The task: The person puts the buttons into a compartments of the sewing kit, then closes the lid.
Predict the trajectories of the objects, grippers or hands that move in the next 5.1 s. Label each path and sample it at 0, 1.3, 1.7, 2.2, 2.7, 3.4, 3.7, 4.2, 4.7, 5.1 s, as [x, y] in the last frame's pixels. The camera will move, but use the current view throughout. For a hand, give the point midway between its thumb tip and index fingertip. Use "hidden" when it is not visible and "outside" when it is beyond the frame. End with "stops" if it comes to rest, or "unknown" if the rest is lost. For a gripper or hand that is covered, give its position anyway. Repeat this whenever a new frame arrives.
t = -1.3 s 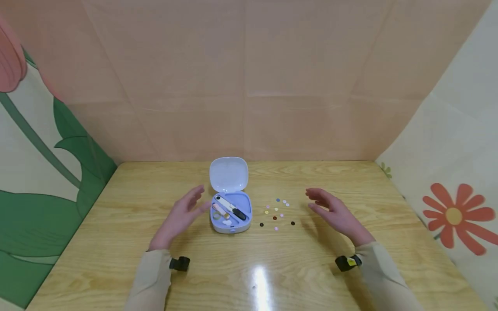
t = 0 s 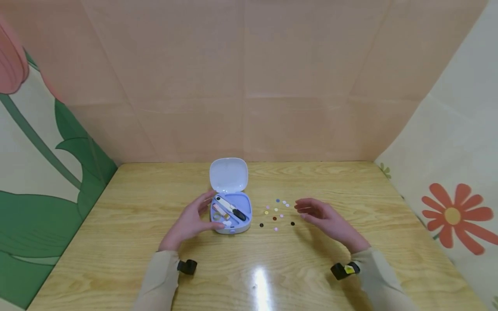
right hand: [309, 210] [303, 217] stops

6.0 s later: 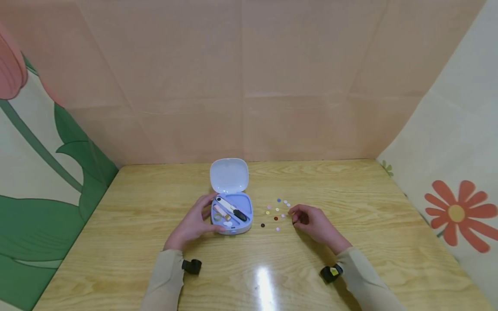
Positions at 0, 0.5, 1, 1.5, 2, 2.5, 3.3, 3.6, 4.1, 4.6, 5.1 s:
black button: [294, 223] [294, 222] [293, 222] [293, 219] [286, 215] [277, 209] [266, 203] [262, 200] [256, 200] [251, 201] [245, 203]
right hand: [302, 221] [302, 220] [303, 218] [301, 215] [295, 211] [285, 206] [274, 199] [271, 197] [264, 196] [259, 197] [253, 199]

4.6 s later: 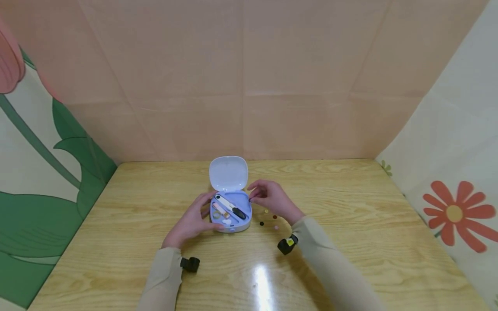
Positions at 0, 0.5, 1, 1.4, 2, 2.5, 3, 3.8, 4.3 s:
black button: [251, 200] [244, 201] [240, 202] stops
right hand: [258, 196] [252, 197] [248, 198] [247, 198] [246, 199] [247, 200] [251, 200] [256, 199] [266, 197]

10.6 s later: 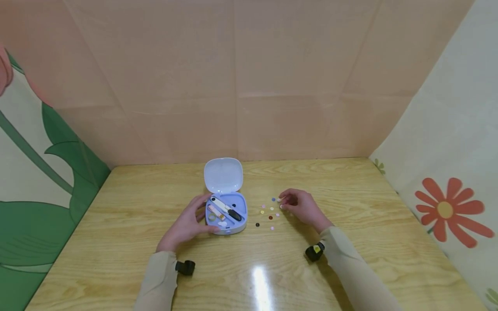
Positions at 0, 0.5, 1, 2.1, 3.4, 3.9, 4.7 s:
white button: [281, 206] [275, 204] [269, 203] [250, 202] [239, 205] stops
right hand: [290, 203] [285, 200] [278, 199] [259, 198] [246, 201] [246, 202] [252, 202]

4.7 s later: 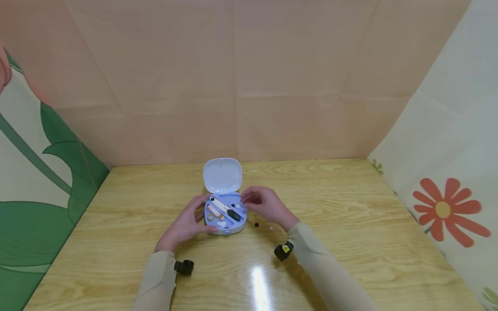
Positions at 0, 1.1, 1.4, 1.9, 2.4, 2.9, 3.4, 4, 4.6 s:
right hand: [251, 203] [270, 204] [275, 205] [279, 210] [280, 215] [281, 219] [280, 222] [280, 226] [279, 227]

